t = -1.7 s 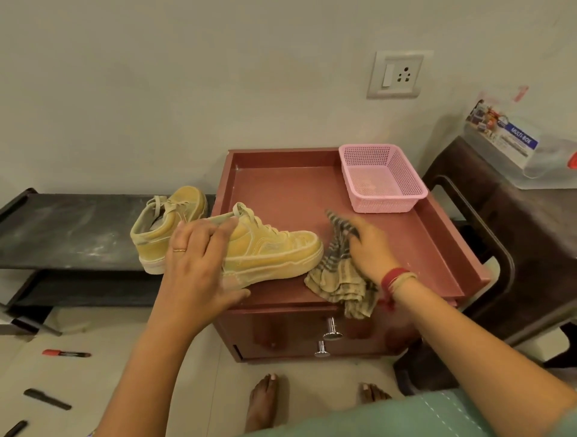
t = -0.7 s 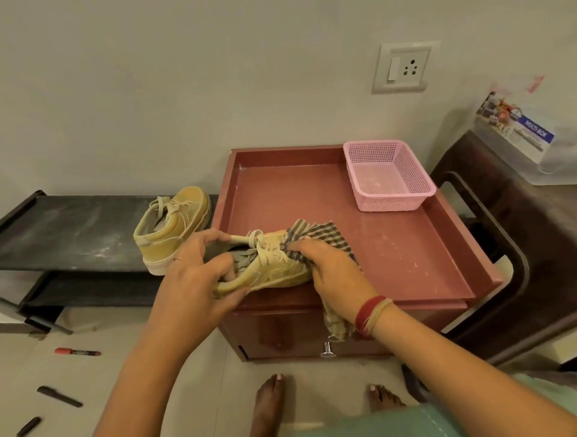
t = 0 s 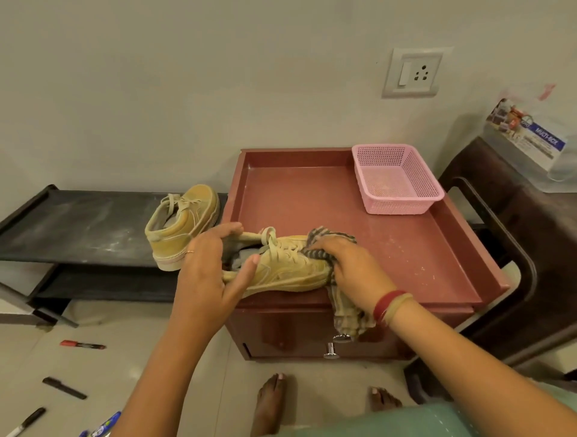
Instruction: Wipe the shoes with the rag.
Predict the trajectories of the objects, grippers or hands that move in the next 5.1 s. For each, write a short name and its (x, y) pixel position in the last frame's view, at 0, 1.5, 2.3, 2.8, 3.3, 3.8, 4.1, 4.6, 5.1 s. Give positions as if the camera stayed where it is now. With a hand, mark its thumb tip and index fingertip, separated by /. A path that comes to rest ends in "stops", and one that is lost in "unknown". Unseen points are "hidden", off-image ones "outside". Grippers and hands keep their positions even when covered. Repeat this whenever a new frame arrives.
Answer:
yellow sneaker: (267, 265) (271, 262) (270, 263) (261, 263) (271, 252) (272, 247) (274, 248) (272, 248) (266, 248)
checked rag: (335, 272) (353, 280) (347, 285) (342, 278) (341, 263) (337, 268) (341, 258) (338, 271) (336, 267)
left hand: (256, 254)/(244, 228) (257, 249)/(243, 222) (258, 249)/(242, 220) (231, 240)/(224, 246) (248, 261)/(241, 231) (237, 244)/(238, 226) (249, 251)/(244, 232) (243, 247)/(239, 230) (233, 245)/(233, 227)
right hand: (334, 259)/(309, 247) (347, 240)/(327, 231) (351, 269)/(327, 242) (331, 262)/(310, 240) (333, 257)/(308, 235) (342, 253)/(316, 232) (338, 254)/(312, 229) (339, 251)/(317, 227) (344, 263)/(319, 232)

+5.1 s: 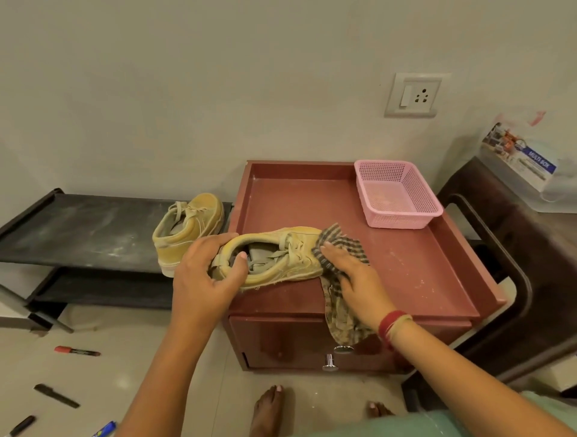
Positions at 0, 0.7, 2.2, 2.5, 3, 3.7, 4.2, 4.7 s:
checked rag: (339, 278) (339, 275) (307, 248) (395, 207) (307, 246) (295, 242) (286, 248) (291, 255)
left hand: (243, 253)/(243, 236) (252, 259)/(248, 233) (265, 290)/(225, 256) (269, 273)/(231, 218) (294, 274)/(248, 217) (290, 268)/(245, 219) (274, 264)/(233, 221) (273, 273)/(240, 231)
right hand: (347, 274)/(323, 243) (339, 263)/(314, 239) (307, 255)/(284, 237) (425, 174)/(422, 148) (313, 259)/(281, 234) (297, 264)/(262, 245) (294, 277)/(259, 255) (302, 275)/(270, 250)

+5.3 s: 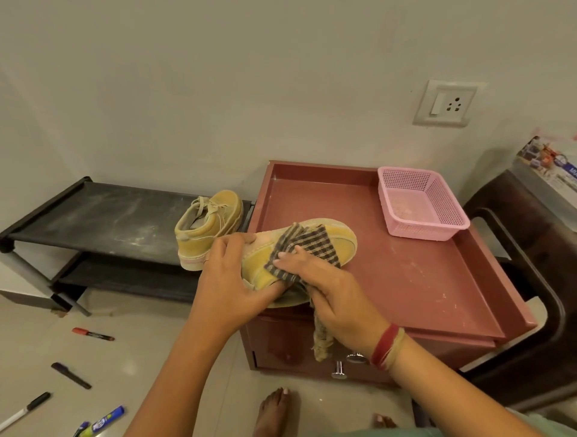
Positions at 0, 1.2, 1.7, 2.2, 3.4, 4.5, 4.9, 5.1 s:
yellow sneaker: (290, 254) (295, 258) (291, 261) (295, 259) (285, 265) (293, 260) (286, 263) (306, 249)
checked rag: (305, 255) (316, 251) (325, 259) (329, 276) (310, 257) (329, 268) (314, 241) (288, 262)
left hand: (290, 282)/(258, 237) (302, 282)/(272, 231) (301, 281)/(270, 232) (298, 274)/(269, 227) (294, 283)/(272, 230) (294, 276)/(267, 225) (292, 293)/(264, 222) (281, 291)/(251, 215)
right hand: (312, 285)/(276, 262) (312, 275)/(285, 247) (323, 279)/(300, 244) (328, 283)/(310, 248) (286, 262)/(276, 239) (314, 259)/(318, 229) (299, 242)/(294, 207) (254, 289)/(242, 259)

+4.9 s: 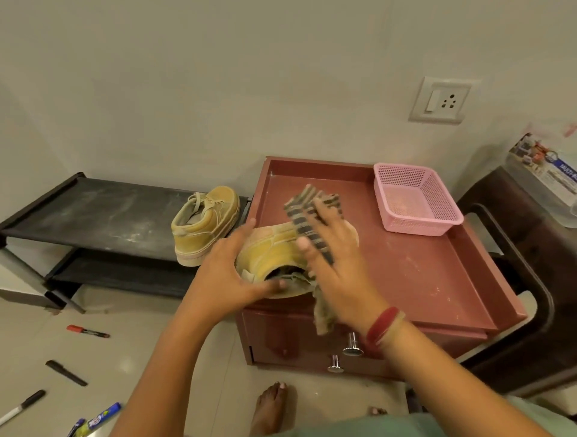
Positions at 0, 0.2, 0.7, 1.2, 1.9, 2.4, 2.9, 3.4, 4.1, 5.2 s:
yellow sneaker: (286, 257) (305, 243) (290, 255) (288, 253) (286, 245) (287, 243) (290, 241) (293, 252) (290, 251) (367, 250)
checked rag: (314, 234) (287, 255) (329, 251) (340, 259) (347, 265) (353, 267) (372, 261) (356, 262) (347, 259) (397, 212)
left hand: (291, 286)/(263, 216) (280, 284)/(250, 209) (280, 277)/(255, 225) (277, 269)/(251, 223) (277, 255)/(252, 218) (252, 276)/(269, 212) (251, 280)/(262, 219) (248, 277)/(270, 222) (279, 235)/(231, 228) (395, 273)/(357, 174)
right hand: (299, 235)/(294, 201) (254, 282)/(242, 253) (309, 248)/(314, 214) (329, 244)/(337, 218) (333, 232)/(329, 229) (354, 226)/(339, 232) (390, 223)/(372, 225) (346, 238)/(345, 233) (320, 244)/(318, 229) (394, 237)/(361, 205)

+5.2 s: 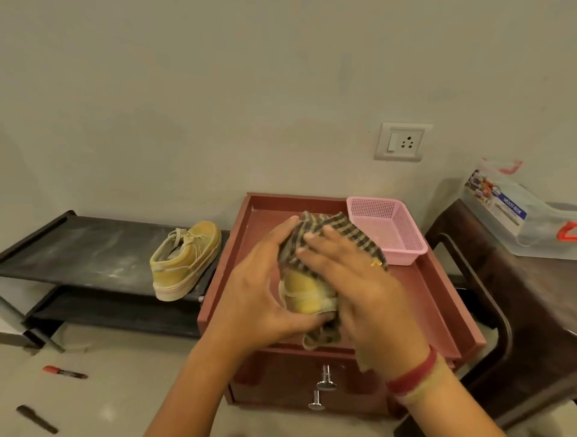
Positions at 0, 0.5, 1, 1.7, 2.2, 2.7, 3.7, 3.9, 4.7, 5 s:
yellow sneaker: (307, 287) (291, 282) (272, 290) (240, 292) (243, 292) (257, 303) (260, 298) stops
checked rag: (331, 252) (313, 259) (310, 286) (274, 287) (312, 294) (280, 282) (296, 279) (279, 282) (295, 279) (318, 297)
left hand: (331, 308)/(298, 219) (307, 300)/(281, 219) (283, 316)/(254, 238) (245, 313)/(212, 247) (235, 313)/(212, 242) (254, 327)/(237, 261) (259, 321)/(237, 264) (258, 320)/(238, 266) (255, 324)/(234, 268) (242, 326)/(216, 262)
right hand: (328, 275)/(301, 246) (323, 275)/(292, 242) (313, 270)/(281, 238) (277, 273)/(243, 247) (318, 268)/(296, 237) (269, 302)/(244, 277) (289, 278)/(267, 255) (279, 292)/(252, 271) (285, 284)/(263, 266) (319, 267)/(305, 240)

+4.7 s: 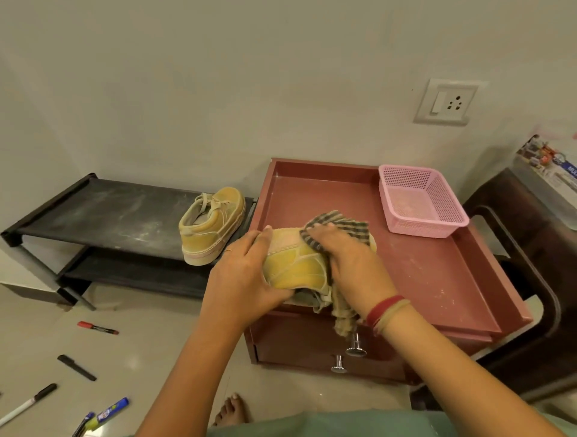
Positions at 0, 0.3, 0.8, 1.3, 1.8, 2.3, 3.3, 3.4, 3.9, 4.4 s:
yellow sneaker: (302, 263) (298, 262) (295, 265) (291, 266) (288, 268) (288, 269) (296, 270) (297, 269) (297, 268) (303, 261)
checked rag: (338, 245) (359, 264) (325, 243) (315, 248) (324, 248) (322, 247) (342, 248) (339, 247) (338, 248) (372, 262)
left hand: (298, 288)/(272, 231) (285, 289)/(254, 225) (304, 292)/(264, 222) (302, 294)/(266, 228) (303, 293)/(264, 230) (301, 296)/(265, 231) (313, 298)/(268, 238) (314, 297)/(269, 236) (312, 296)/(269, 237) (311, 293)/(269, 230)
right hand: (328, 249)/(302, 230) (360, 233)/(346, 205) (317, 248)/(294, 229) (302, 263)/(277, 240) (308, 263)/(281, 239) (311, 255)/(285, 233) (328, 255)/(308, 231) (331, 256)/(309, 232) (330, 254)/(310, 230) (381, 228)/(382, 210)

